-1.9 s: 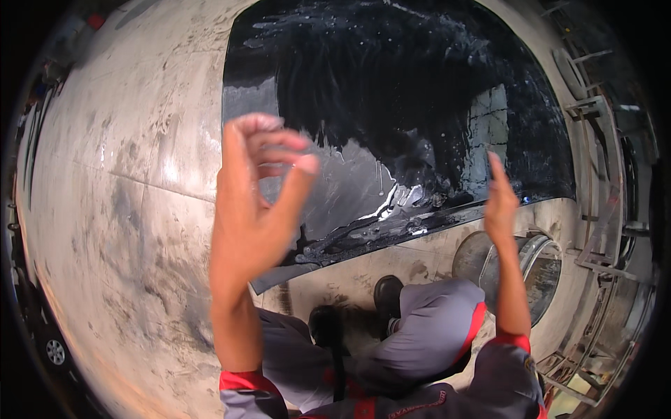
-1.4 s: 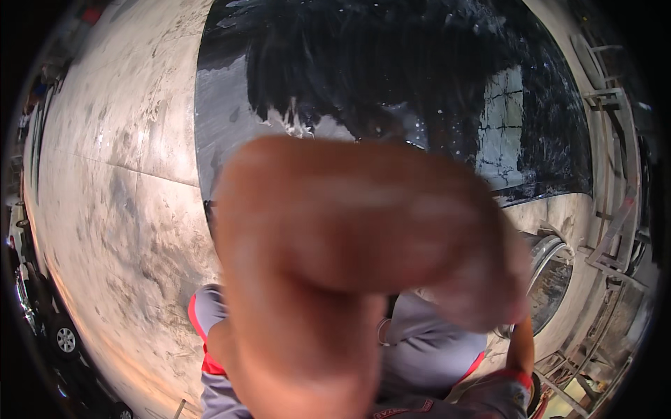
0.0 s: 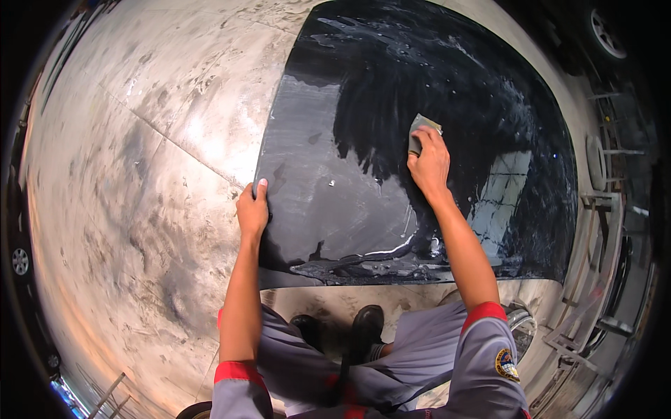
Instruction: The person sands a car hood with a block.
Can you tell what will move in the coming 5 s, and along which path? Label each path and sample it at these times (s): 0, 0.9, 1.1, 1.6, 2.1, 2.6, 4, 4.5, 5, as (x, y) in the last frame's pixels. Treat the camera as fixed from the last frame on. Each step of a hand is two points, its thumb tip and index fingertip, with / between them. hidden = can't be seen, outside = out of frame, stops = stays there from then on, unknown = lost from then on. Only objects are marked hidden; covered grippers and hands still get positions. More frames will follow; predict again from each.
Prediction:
sanding block with sandpaper: (423, 134) (355, 155) (373, 87) (359, 127) (358, 125) (381, 82) (340, 213) (384, 194) (455, 161)
left hand: (263, 179)/(260, 186) (264, 183)/(262, 196) (264, 183)/(262, 194) (264, 187)/(262, 197) (265, 182)/(262, 193) (264, 182)/(262, 196) (254, 178)/(262, 186) (254, 177)/(261, 186) (250, 174)/(257, 185)
right hand: (415, 153)/(415, 135) (324, 175)/(346, 127) (331, 113)/(366, 78) (325, 164)/(349, 116) (330, 157)/(348, 109) (344, 111)/(373, 76) (314, 239)/(333, 188) (351, 221)/(378, 177) (402, 188)/(441, 162)

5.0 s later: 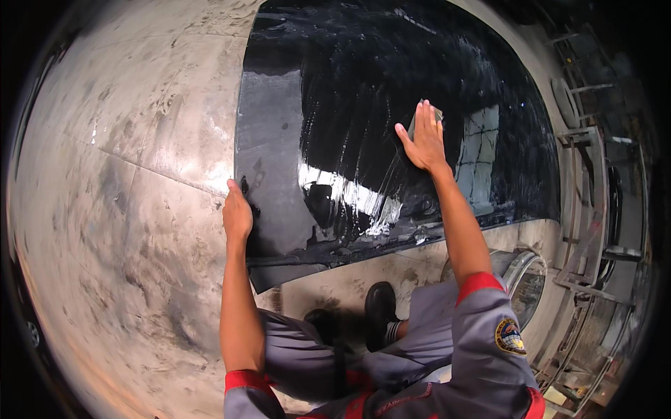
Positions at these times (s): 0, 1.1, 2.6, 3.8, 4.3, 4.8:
sanding block with sandpaper: (426, 119) (404, 125) (458, 148) (429, 96) (379, 127) (332, 83)
left hand: (228, 177)/(237, 189) (252, 184)/(238, 191) (235, 192)/(228, 197) (241, 190)/(232, 197) (244, 190)/(236, 198) (255, 184)/(243, 197)
right hand: (381, 156)/(412, 124) (369, 153)/(396, 113) (445, 159)/(446, 134) (410, 115)/(417, 91) (374, 139)/(370, 110) (319, 110)/(318, 82)

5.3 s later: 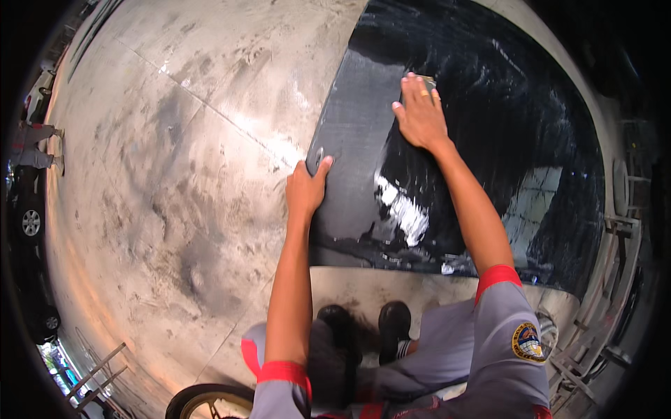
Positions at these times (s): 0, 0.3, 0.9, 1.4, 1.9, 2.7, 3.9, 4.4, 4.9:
sanding block with sandpaper: (420, 90) (398, 148) (398, 191) (367, 216) (387, 175) (557, 348) (579, 309) (417, 148) (381, 182)
left hand: (331, 159)/(309, 170) (331, 158)/(312, 169) (336, 155)/(314, 163) (335, 155)/(312, 168) (333, 154)/(311, 166) (296, 143)/(284, 146) (320, 154)/(304, 165) (320, 153)/(307, 163) (321, 156)/(312, 163)
right hand: (393, 122)/(403, 93) (388, 182)/(388, 150) (381, 220)/(384, 185) (361, 234)/(358, 199) (367, 222)/(370, 191) (557, 358)/(559, 331) (588, 313)/(586, 296) (389, 187)/(399, 156) (364, 209)/(367, 169)

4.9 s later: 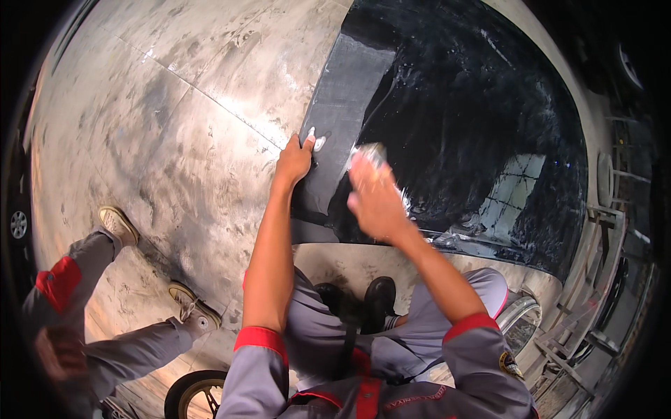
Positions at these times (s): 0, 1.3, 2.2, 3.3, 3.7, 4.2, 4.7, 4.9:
sanding block with sandpaper: (370, 160) (358, 215) (363, 164) (397, 128) (432, 145) (411, 142) (405, 191) (430, 109)
right hand: (354, 186)/(357, 148) (347, 257)/(344, 222) (354, 220)/(355, 183) (371, 174)/(380, 142) (401, 187)/(414, 159) (382, 178)/(396, 148) (387, 201)/(401, 168) (398, 143)/(413, 118)

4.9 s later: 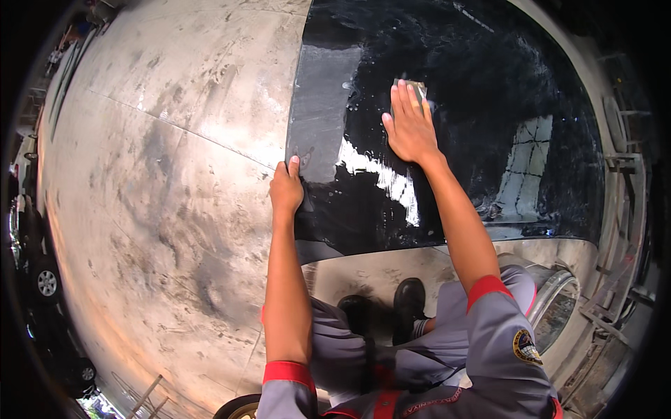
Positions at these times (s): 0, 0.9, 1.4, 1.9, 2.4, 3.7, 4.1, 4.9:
sanding block with sandpaper: (411, 96) (384, 129) (431, 209) (479, 160) (480, 147) (507, 139) (517, 187) (511, 186)
left hand: (295, 155)/(290, 169) (297, 148)/(292, 162) (284, 145)/(286, 163) (286, 142)/(286, 160) (289, 144)/(283, 162) (294, 152)/(282, 168) (273, 156)/(266, 161) (264, 152)/(258, 158)
right hand: (387, 141)/(397, 110) (363, 178)/(364, 142) (414, 214)/(432, 181) (446, 182)/(465, 159) (442, 163)/(463, 140) (483, 162)/(489, 134) (503, 206)/(491, 183) (499, 199)/(498, 172)

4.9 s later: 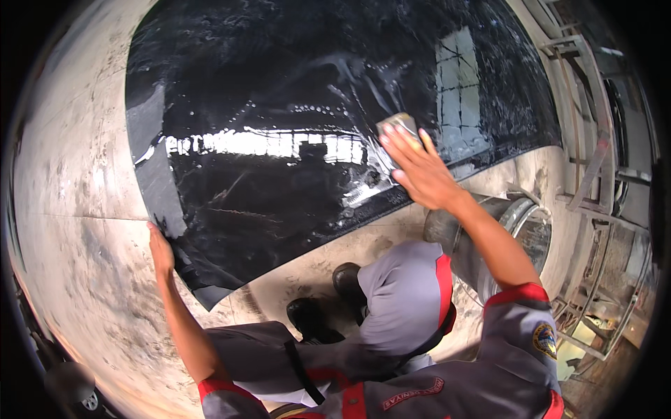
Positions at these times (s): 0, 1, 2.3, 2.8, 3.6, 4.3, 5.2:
sanding block with sandpaper: (398, 132) (436, 118) (464, 163) (405, 192) (335, 225) (235, 267) (283, 241)
left hand: (148, 221)/(155, 221) (160, 214)/(161, 219) (152, 218)/(156, 215) (166, 218)/(167, 216) (176, 250)/(192, 246) (177, 247)/(195, 248) (172, 254)/(187, 250)
right hand: (389, 154)/(375, 123) (430, 148)/(429, 120) (451, 187)/(458, 166) (410, 226)/(383, 209) (353, 239)/(314, 245) (285, 270)/(254, 271) (318, 261)/(292, 252)

